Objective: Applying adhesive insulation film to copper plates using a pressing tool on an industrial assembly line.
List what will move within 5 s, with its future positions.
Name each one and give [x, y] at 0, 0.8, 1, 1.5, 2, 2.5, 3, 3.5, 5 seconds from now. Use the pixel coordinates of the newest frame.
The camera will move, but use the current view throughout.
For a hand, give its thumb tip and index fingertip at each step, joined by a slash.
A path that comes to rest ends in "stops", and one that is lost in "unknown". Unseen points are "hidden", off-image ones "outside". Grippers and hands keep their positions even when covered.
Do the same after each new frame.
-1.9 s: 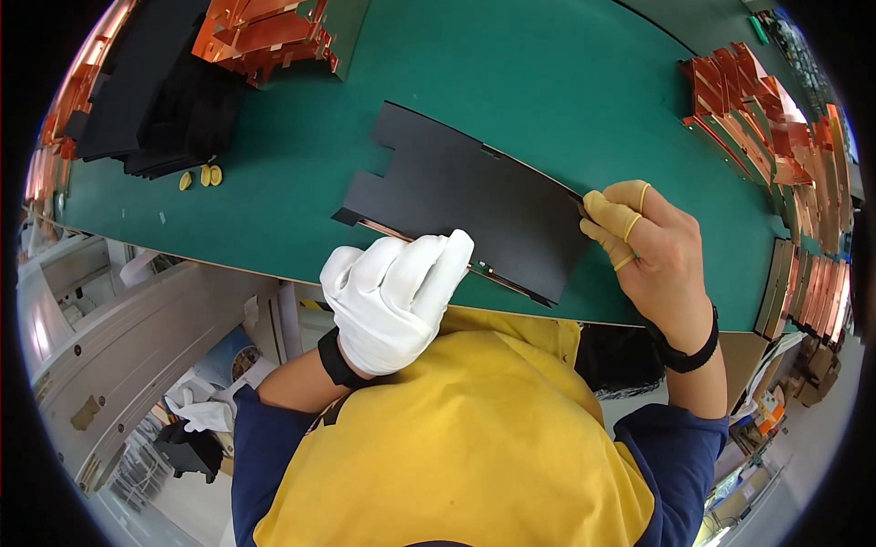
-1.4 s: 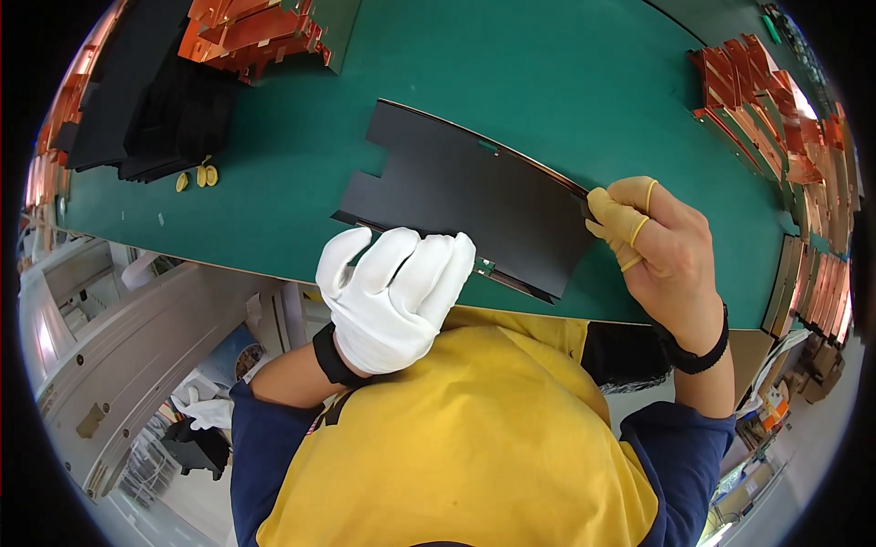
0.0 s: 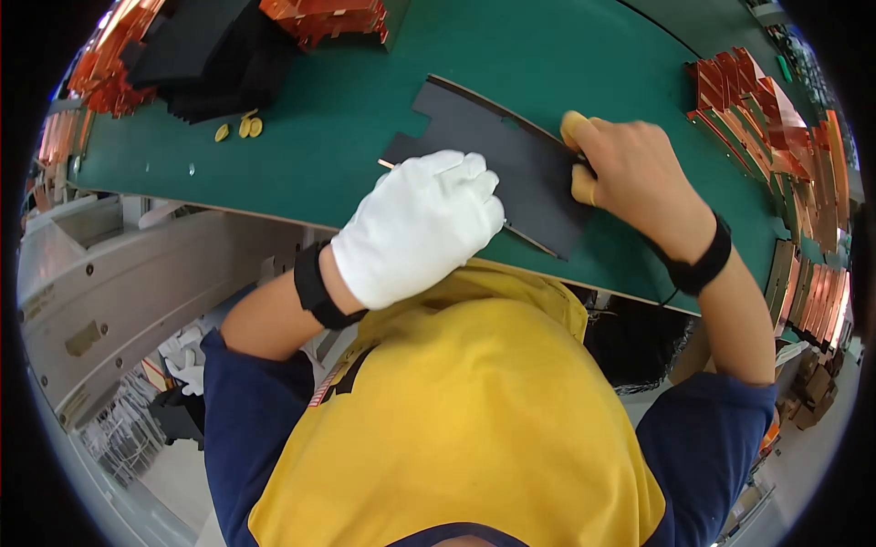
black insulation film sheet: [504, 164] [537, 183] [530, 175] [506, 154] [485, 149] [485, 153] [486, 153] [491, 162] hidden
copper plate with bent edges: [501, 170] [534, 184] [529, 176] [507, 156] [486, 151] [485, 153] [488, 153] [493, 162] hidden
left hand: [466, 224]/[465, 219] [506, 160]/[479, 139] [502, 158]/[460, 136] [468, 143]/[430, 107] [430, 154]/[444, 129] [458, 170]/[472, 112] [405, 149]/[470, 120] [395, 109]/[391, 84] [480, 164]/[481, 151]
right hand: [586, 158]/[580, 137] [529, 122]/[534, 115] [559, 132]/[558, 118] [585, 167]/[576, 138] [527, 206]/[520, 154] [509, 203]/[493, 136] [543, 232]/[538, 179] [560, 227]/[577, 136] outside

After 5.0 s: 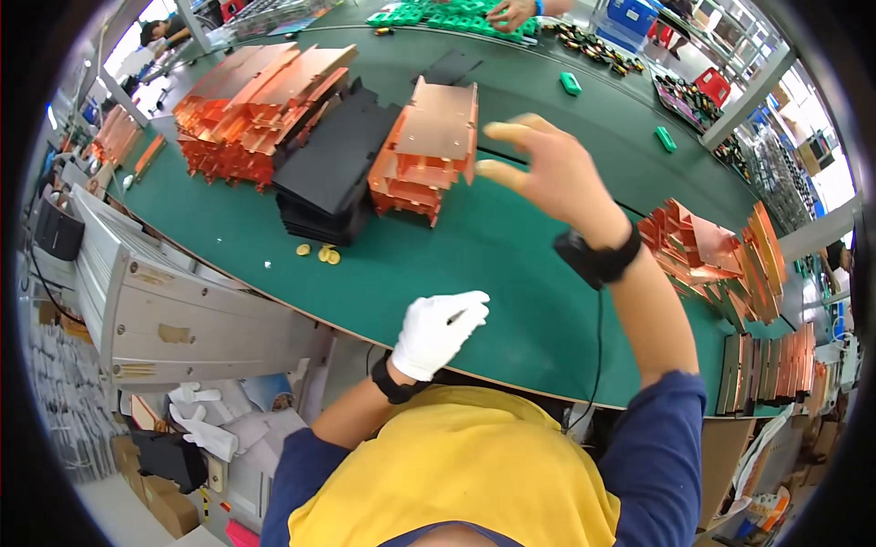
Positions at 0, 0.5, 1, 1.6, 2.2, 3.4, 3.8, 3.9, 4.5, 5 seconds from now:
copper plate with bent edges: [441, 120] [455, 58] [547, 330] [528, 332] [486, 301] [513, 330] [518, 335] [512, 337] [516, 333] [517, 316]
yellowish tape backing strip: hidden hidden [574, 317] [538, 316] [646, 446] hidden hidden hidden hidden hidden
yellowish tape backing strip: hidden hidden hidden hidden hidden hidden hidden hidden [681, 414] [634, 427]
left hand: [482, 312]/[482, 304] [490, 324]/[493, 311] [512, 379]/[517, 379] [515, 370]/[523, 359] [463, 316]/[459, 291] [515, 374]/[534, 359] [513, 381]/[531, 363] [515, 376]/[533, 360] [504, 377]/[526, 368] [488, 350]/[512, 344]
right hand: [487, 161]/[498, 135] [512, 62]/[504, 55] [529, 285]/[536, 280] [502, 284]/[504, 279] [651, 441]/[653, 430] [505, 297]/[481, 279] [493, 305]/[481, 302] [487, 308]/[483, 306] [710, 381]/[711, 374] [637, 431]/[643, 428]

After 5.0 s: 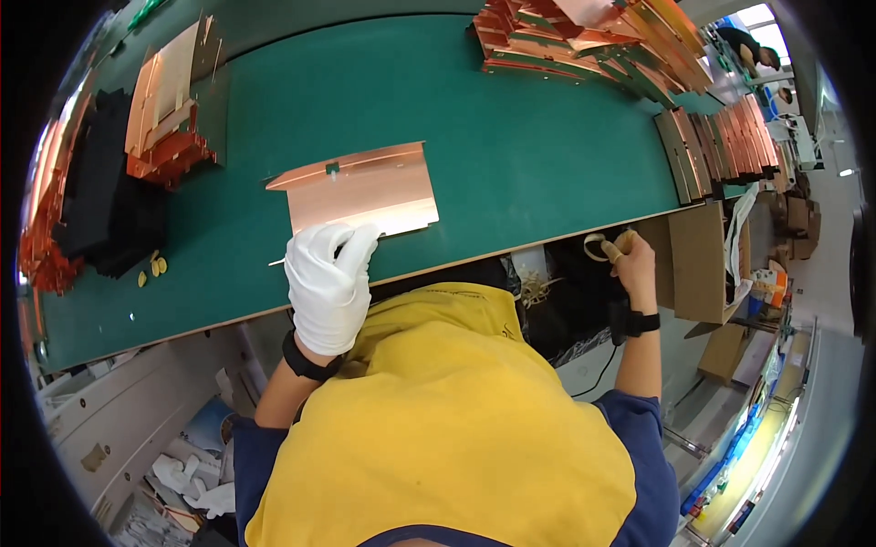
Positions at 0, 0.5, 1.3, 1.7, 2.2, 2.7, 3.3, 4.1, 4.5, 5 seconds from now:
copper plate with bent edges: [360, 194] [348, 196] [314, 194] [332, 199] [353, 237] [347, 235] [346, 230] [344, 227] [345, 228] [346, 221]
black insulation film sheet: hidden hidden outside outside [290, 186] [333, 218] [343, 220] [345, 227] [346, 226] [341, 218]
yellowish tape backing strip: [594, 246] [629, 256] hidden hidden hidden hidden hidden hidden hidden hidden
left hand: [358, 251]/[373, 230] [349, 249]/[359, 231] [300, 252]/[305, 242] [326, 262]/[330, 244] [352, 279]/[363, 255] [348, 275]/[346, 252] [344, 273]/[344, 251] [342, 273]/[345, 251] [349, 282]/[350, 255] [345, 269]/[343, 257]
right hand: [599, 249]/[604, 243] [626, 259]/[634, 246] outside outside [452, 137]/[453, 132] [425, 162]/[418, 151] [436, 181]/[418, 167] [429, 186]/[413, 177] [436, 196]/[416, 187] [423, 172]/[415, 168]

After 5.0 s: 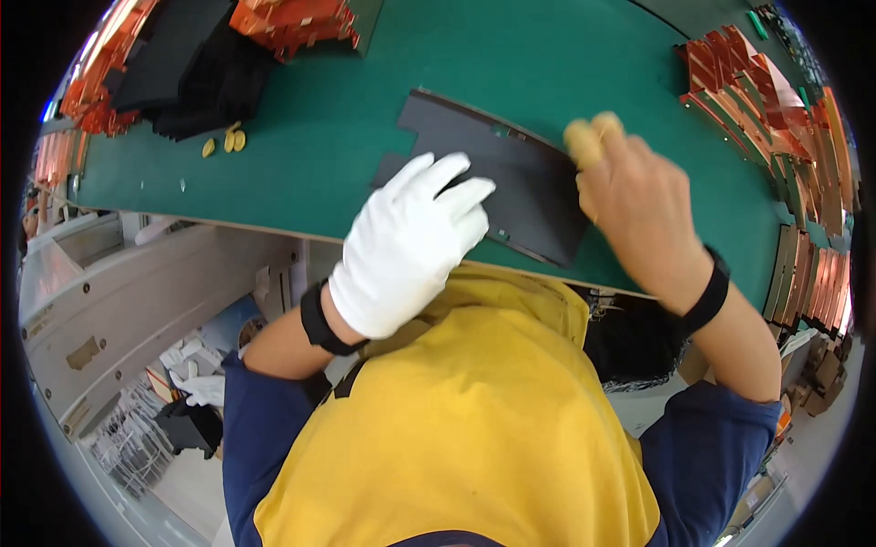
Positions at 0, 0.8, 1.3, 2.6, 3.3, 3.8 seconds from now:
copper plate with bent edges: [493, 181] [518, 180] [499, 167] [496, 180] [559, 134] [555, 204]
black insulation film sheet: [493, 178] [521, 179] [499, 167] [496, 180] [456, 52] [487, 47]
left hand: [468, 231]/[474, 220] [485, 163]/[467, 130] [439, 171]/[415, 132] [417, 162]/[460, 115] [387, 172]/[382, 163] [429, 132]/[481, 94]
right hand: [593, 172]/[589, 165] [532, 122]/[540, 118] [588, 187]/[593, 156] [552, 265]/[582, 255] [614, 222]/[587, 133] [665, 250]/[546, 210]

